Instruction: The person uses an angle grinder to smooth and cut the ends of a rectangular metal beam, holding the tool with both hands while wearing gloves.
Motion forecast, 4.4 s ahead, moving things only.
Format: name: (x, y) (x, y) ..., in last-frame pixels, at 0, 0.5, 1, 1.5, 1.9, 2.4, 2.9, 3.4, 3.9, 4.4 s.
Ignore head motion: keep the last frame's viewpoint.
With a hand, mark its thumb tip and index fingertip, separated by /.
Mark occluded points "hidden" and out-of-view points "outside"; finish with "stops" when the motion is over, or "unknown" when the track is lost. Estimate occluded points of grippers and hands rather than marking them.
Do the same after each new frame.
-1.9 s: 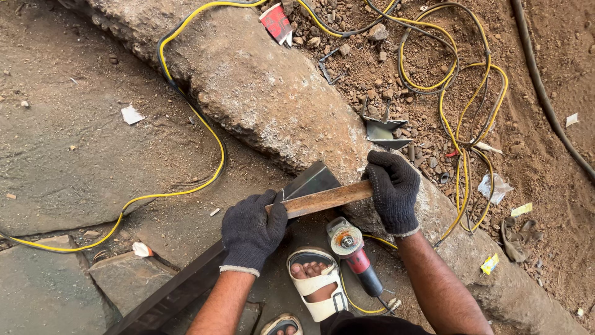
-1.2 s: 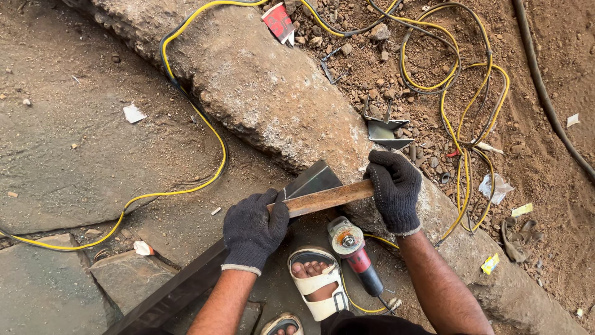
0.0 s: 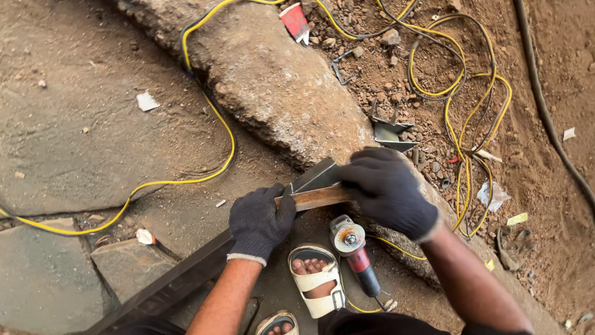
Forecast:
rusty angle iron piece: (324, 196) (313, 199) (311, 197) (313, 196) (312, 194) (325, 189) (336, 184) (322, 185) (332, 180) (339, 172)
left hand: (290, 196)/(282, 190) (291, 195)/(284, 189) (291, 197)/(283, 185) (291, 192)/(282, 185) (292, 194)/(283, 183) (291, 191)/(282, 183) (290, 188)/(281, 180) (291, 185)/(283, 180) stops
right hand: (346, 186)/(341, 172) (310, 201)/(293, 183) (299, 203)/(288, 188) (304, 202)/(288, 182) (310, 200)/(288, 185) (334, 192)/(313, 179) (381, 178)/(367, 166) (322, 193)/(295, 177) (352, 183)/(336, 173) (411, 184)/(399, 172)

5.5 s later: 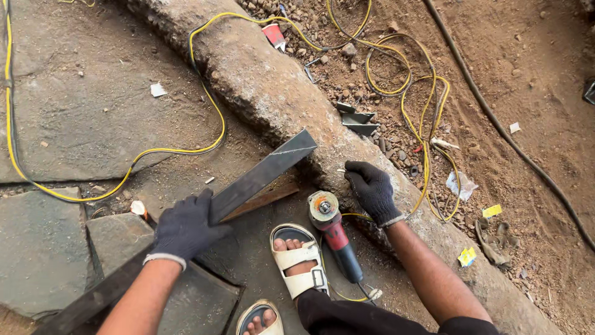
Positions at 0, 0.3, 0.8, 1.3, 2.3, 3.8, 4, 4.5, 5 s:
dark rectangular metal beam: (186, 226) (190, 226) (190, 216) (196, 222) outside outside outside (165, 242) (169, 246)
red and black angle grinder: (335, 234) (335, 234) (335, 234) (339, 224) (447, 171) (393, 155) (384, 143) (386, 159) (383, 162)
small white chalk piece: (340, 171) (324, 182) (260, 218) (250, 213) (250, 213) (250, 213) (250, 213) hidden hidden
left hand: (231, 229)/(210, 189) (232, 224)/(216, 193) (235, 205)/(206, 179) (247, 200)/(223, 176) (420, 302)/(393, 209) (384, 260)/(360, 214) (388, 262)/(366, 215) (242, 218)/(220, 191) (263, 202)/(232, 181)
right hand: (350, 175)/(348, 167) (333, 185)/(329, 175) (265, 220)/(259, 212) (318, 217)/(329, 197) (474, 232)/(461, 138) (457, 159)/(392, 144) (374, 165)/(376, 139) (370, 187)/(380, 156) (361, 188)/(377, 157)

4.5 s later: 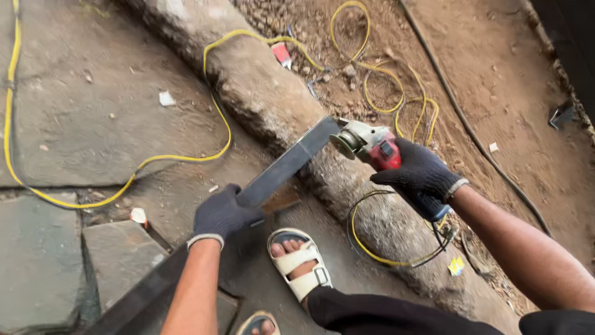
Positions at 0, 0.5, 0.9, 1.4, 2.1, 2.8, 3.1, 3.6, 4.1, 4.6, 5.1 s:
dark rectangular metal beam: (218, 219) (223, 221) (229, 220) (225, 224) (223, 226) (213, 230) (208, 234) (210, 227) (228, 228) (314, 227) (314, 227)
red and black angle grinder: (386, 163) (382, 167) (377, 169) (377, 170) (375, 167) (374, 161) (375, 160) (381, 173) (382, 166) (367, 145) (361, 153)
left hand: (262, 217)/(239, 195) (280, 204)/(250, 186) (277, 202)/(249, 186) (279, 204)/(248, 185) (277, 202)/(249, 186) (277, 199)/(252, 182) (279, 201)/(253, 182) (279, 197)/(253, 180) (279, 196)/(254, 183) (367, 213)/(342, 173) (381, 210)/(347, 174)
right hand: (379, 182)/(383, 158) (370, 185)/(379, 160) (368, 185)/(375, 160) (367, 187)/(372, 160) (364, 183)/(370, 155) (362, 178)/(367, 153) (364, 177)/(370, 151) (370, 188)/(374, 169) (375, 175)/(377, 164) (362, 152)/(358, 149) (376, 154)/(358, 154)

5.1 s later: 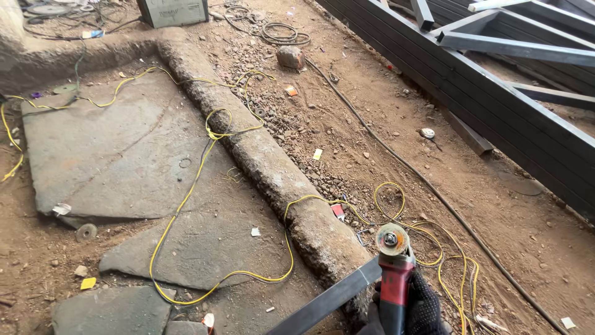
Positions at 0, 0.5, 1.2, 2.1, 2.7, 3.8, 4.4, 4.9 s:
dark rectangular metal beam: (321, 305) (321, 305) (321, 305) (265, 321) (260, 328) (255, 329) stops
red and black angle grinder: (394, 282) (393, 281) (401, 274) (419, 290) (412, 293) stops
left hand: outside/(379, 300) outside/(382, 301) (413, 332)/(374, 288) (310, 330)/(292, 310) (312, 329)/(293, 307) (314, 329)/(294, 308) stops
right hand: (407, 282)/(393, 283) (407, 278)/(386, 279) (424, 256)/(391, 262) (408, 259)/(418, 280) (401, 266)/(411, 284) (400, 265)/(415, 281) stops

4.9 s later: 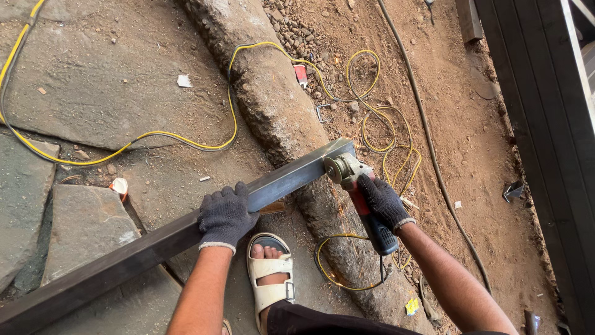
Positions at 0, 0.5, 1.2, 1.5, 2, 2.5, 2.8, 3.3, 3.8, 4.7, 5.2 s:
dark rectangular metal beam: (197, 226) (197, 226) (197, 226) (196, 224) (195, 225) (196, 224) (196, 223) (200, 219) (198, 219) (193, 208) (192, 210)
red and black angle grinder: (360, 200) (358, 198) (359, 198) (359, 198) (357, 189) (358, 193) (359, 201) (363, 205) (358, 200) (386, 202) (382, 210)
left hand: (258, 216)/(239, 187) (257, 214)/(239, 186) (257, 213)/(239, 186) (257, 213)/(239, 187) (257, 211)/(240, 188) (257, 212)/(240, 186) (257, 212)/(240, 187) (254, 207)/(236, 186) (252, 206)/(236, 185) (225, 214)/(226, 172) (208, 223)/(207, 201)
right hand: (362, 179)/(363, 193) (361, 177)/(363, 190) (360, 175)/(362, 189) (361, 174)/(360, 187) (360, 170)/(357, 183) (360, 169)/(359, 184) (361, 177)/(361, 188) (367, 181)/(364, 195) (360, 176)/(358, 188) (412, 176)/(381, 187) (411, 188)/(381, 193)

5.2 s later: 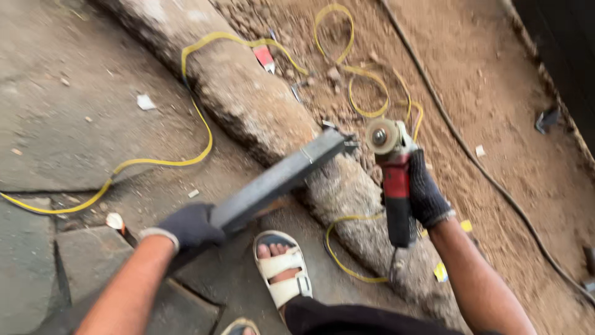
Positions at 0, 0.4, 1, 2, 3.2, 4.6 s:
dark rectangular metal beam: (205, 230) (143, 223) (114, 203) (202, 164) (220, 158) (218, 154)
red and black angle grinder: (395, 180) (404, 177) (400, 187) (413, 188) (402, 213) (406, 212)
left hand: (223, 239)/(219, 217) (197, 227)/(199, 216) (192, 218)/(192, 206) (217, 169)/(221, 154) (230, 178)/(209, 150) (232, 178)/(213, 141)
right hand: (420, 149)/(391, 163) (427, 152)/(395, 163) (427, 155)/(395, 160) (421, 160)/(416, 167) (399, 195)/(402, 206) (399, 191)/(403, 202)

